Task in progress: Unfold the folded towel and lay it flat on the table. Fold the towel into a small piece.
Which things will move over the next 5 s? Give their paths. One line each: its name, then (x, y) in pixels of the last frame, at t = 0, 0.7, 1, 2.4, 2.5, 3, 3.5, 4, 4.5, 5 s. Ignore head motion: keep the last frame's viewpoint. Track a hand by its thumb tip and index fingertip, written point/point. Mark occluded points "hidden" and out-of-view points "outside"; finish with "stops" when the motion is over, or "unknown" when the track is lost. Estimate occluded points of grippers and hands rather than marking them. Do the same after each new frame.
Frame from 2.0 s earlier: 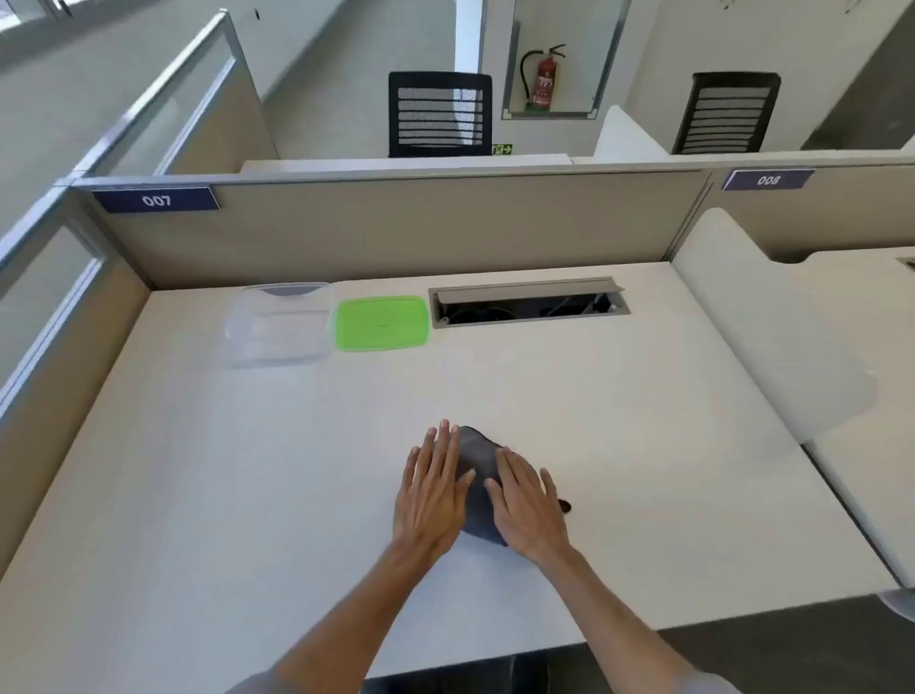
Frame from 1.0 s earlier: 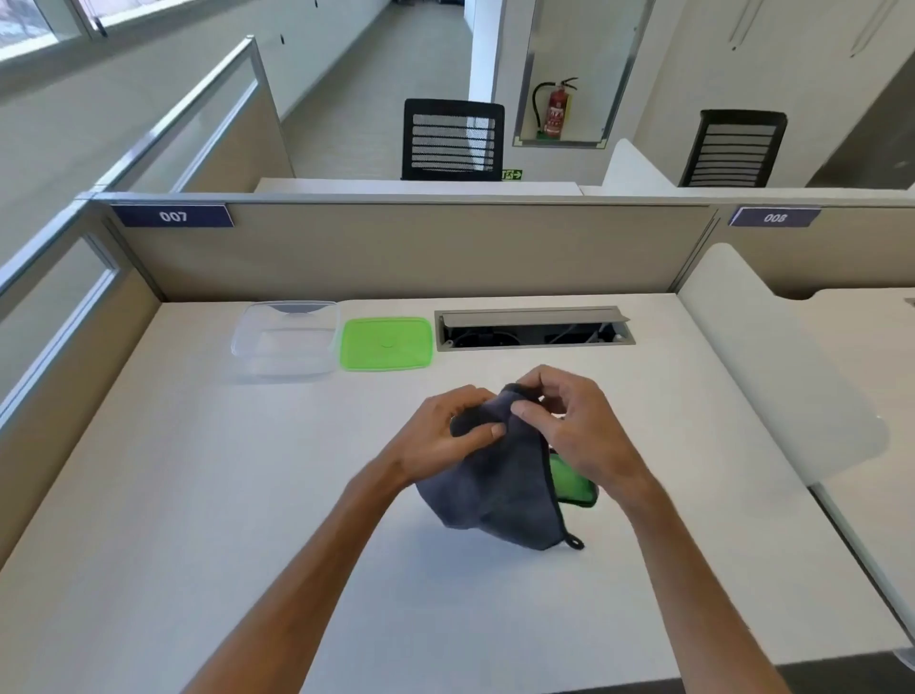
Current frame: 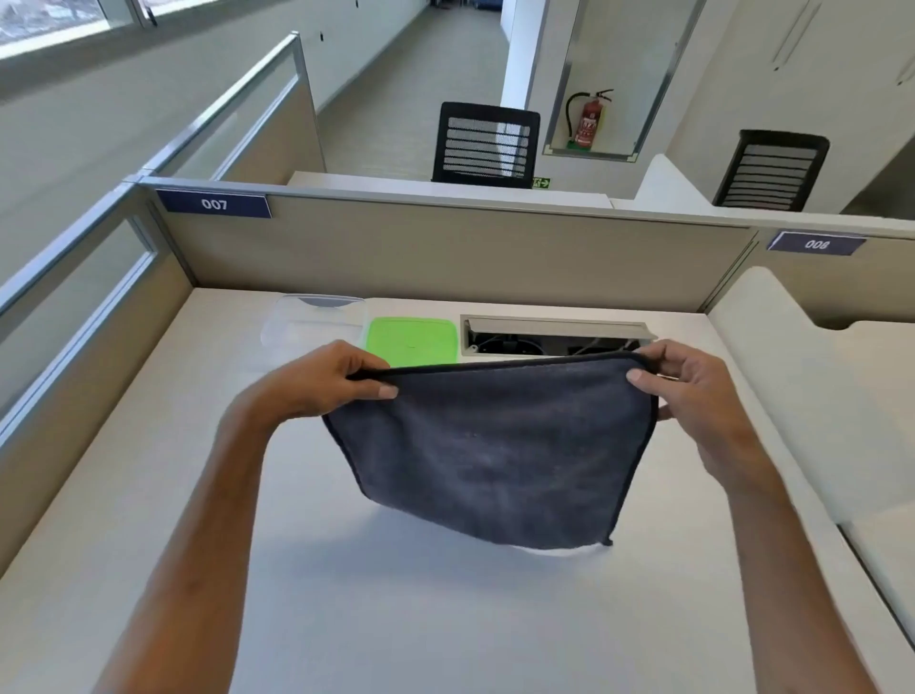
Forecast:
grey and green towel: (493, 446) (522, 330) (517, 409) (484, 491) (485, 489) (486, 459) stops
left hand: (395, 392)/(398, 395) (426, 264)/(442, 255) (427, 408)/(443, 400) (409, 550)/(410, 535) (414, 516)/(413, 510) (416, 410)/(414, 413) (413, 402)/(411, 406) (444, 467)/(438, 435) (445, 472)/(433, 435) (477, 493)/(467, 447)
right hand: (631, 372)/(626, 363) (686, 310)/(674, 297) (661, 430)/(648, 419) (591, 574)/(581, 556) (593, 537)/(583, 521) (577, 432)/(570, 427) (569, 425)/(566, 419) (520, 467)/(530, 438) (569, 483)/(602, 469) (562, 484)/(572, 500)

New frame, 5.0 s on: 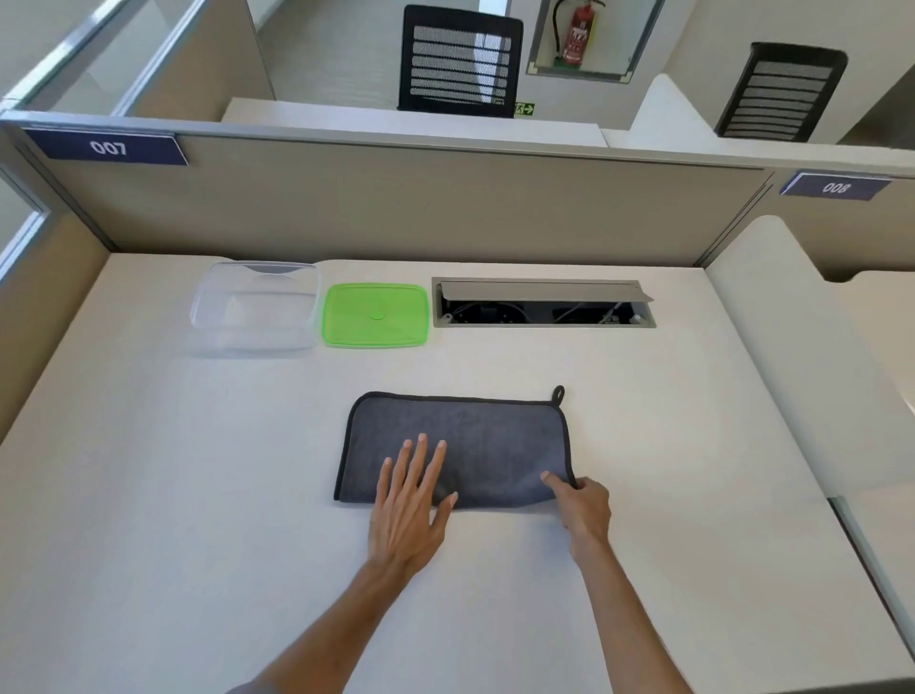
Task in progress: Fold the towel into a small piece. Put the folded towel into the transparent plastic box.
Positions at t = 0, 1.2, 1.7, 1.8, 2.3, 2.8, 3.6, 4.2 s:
grey and green towel: (456, 449) (406, 441) (405, 440) (405, 441) (405, 446) (410, 470) (401, 480) (262, 354)
left hand: (451, 492)/(440, 442) (371, 428)/(371, 425) (356, 435)/(354, 429) (355, 437)/(347, 421) (430, 411)/(436, 382) (422, 423)/(404, 413) (363, 462)/(358, 437) (224, 337)/(228, 316)
right hand: (545, 476)/(556, 493) (402, 508)/(384, 466) (424, 505)/(406, 459) (421, 506)/(407, 460) (445, 479)/(462, 477) (462, 477)/(477, 478) (442, 450)/(448, 451) (329, 343)/(336, 337)

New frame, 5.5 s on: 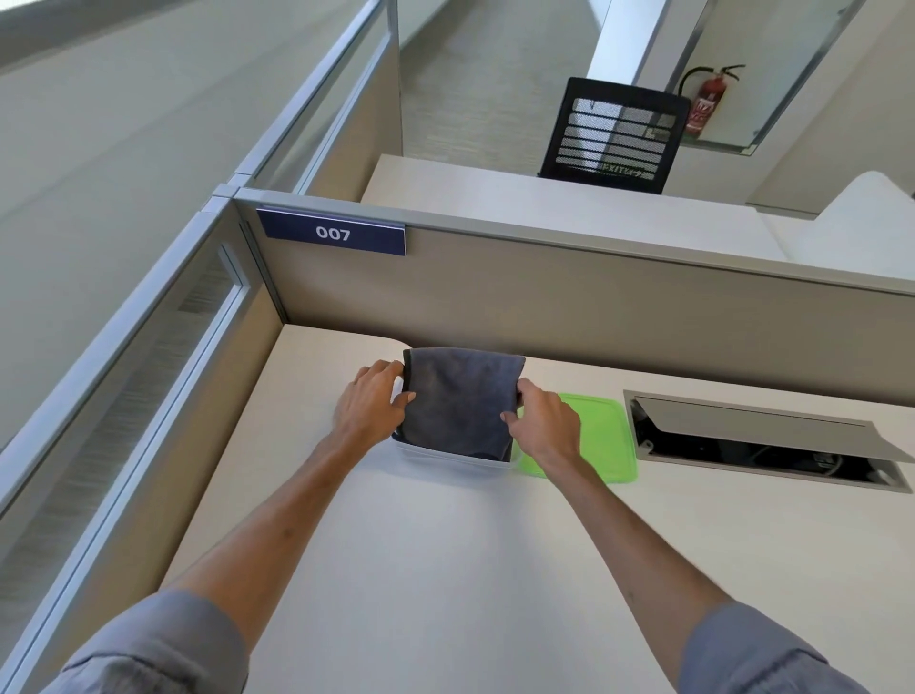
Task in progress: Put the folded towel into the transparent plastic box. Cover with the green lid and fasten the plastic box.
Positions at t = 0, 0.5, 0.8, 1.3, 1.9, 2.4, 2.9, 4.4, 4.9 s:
green plastic lid: (586, 436) (586, 436) (586, 436) (586, 436) (586, 436) (578, 440) (585, 507) (457, 418) (459, 418)
left hand: (409, 393)/(399, 375) (406, 372)/(397, 347) (440, 377)/(452, 342) (426, 411)/(449, 374) (439, 400)/(444, 369) (491, 458)/(507, 419) (546, 508)/(552, 474) (410, 384)/(395, 375) (418, 392)/(405, 368)
right hand: (504, 413)/(518, 401) (516, 387)/(526, 389) (500, 385)/(494, 351) (509, 422)/(491, 391) (555, 442)/(541, 404) (591, 497)/(577, 481) (632, 501)/(606, 492) (518, 405)/(522, 408) (522, 410)/(524, 410)

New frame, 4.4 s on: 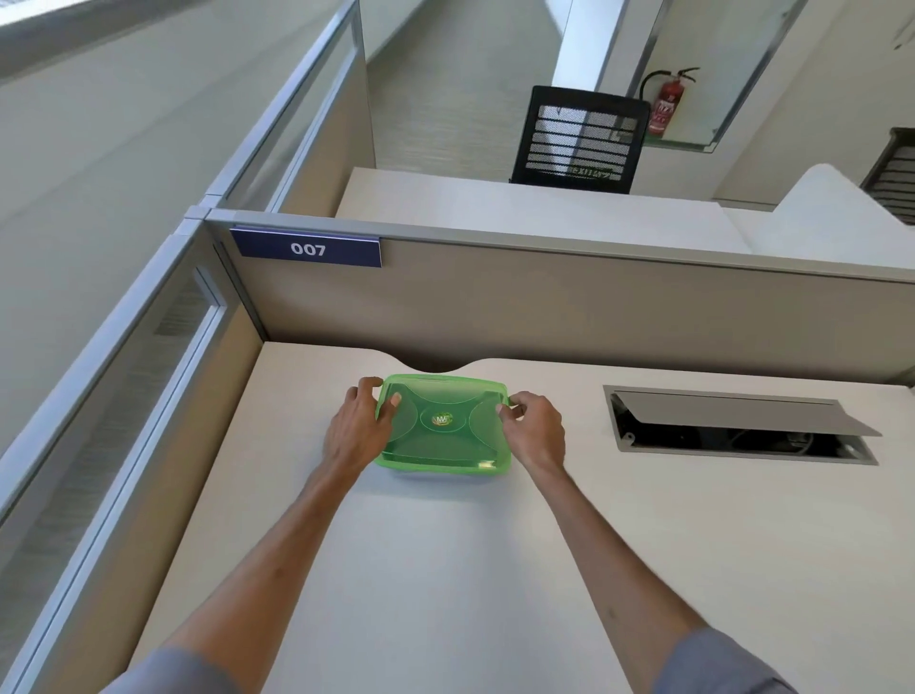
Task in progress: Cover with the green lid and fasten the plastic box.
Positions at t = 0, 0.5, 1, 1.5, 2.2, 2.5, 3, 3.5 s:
left hand: (395, 393)/(380, 385) (404, 401)/(389, 377) (391, 369)/(384, 383) (386, 378)/(387, 387) (385, 444)/(372, 445) (389, 445)/(376, 449) (388, 447)/(367, 448) (418, 453)/(407, 411)
right hand: (502, 407)/(506, 409) (506, 411)/(508, 411) (499, 381)/(501, 390) (498, 389)/(500, 395) (508, 462)/(508, 473) (506, 467)/(508, 474) (509, 465)/(513, 468) (492, 462)/(492, 423)

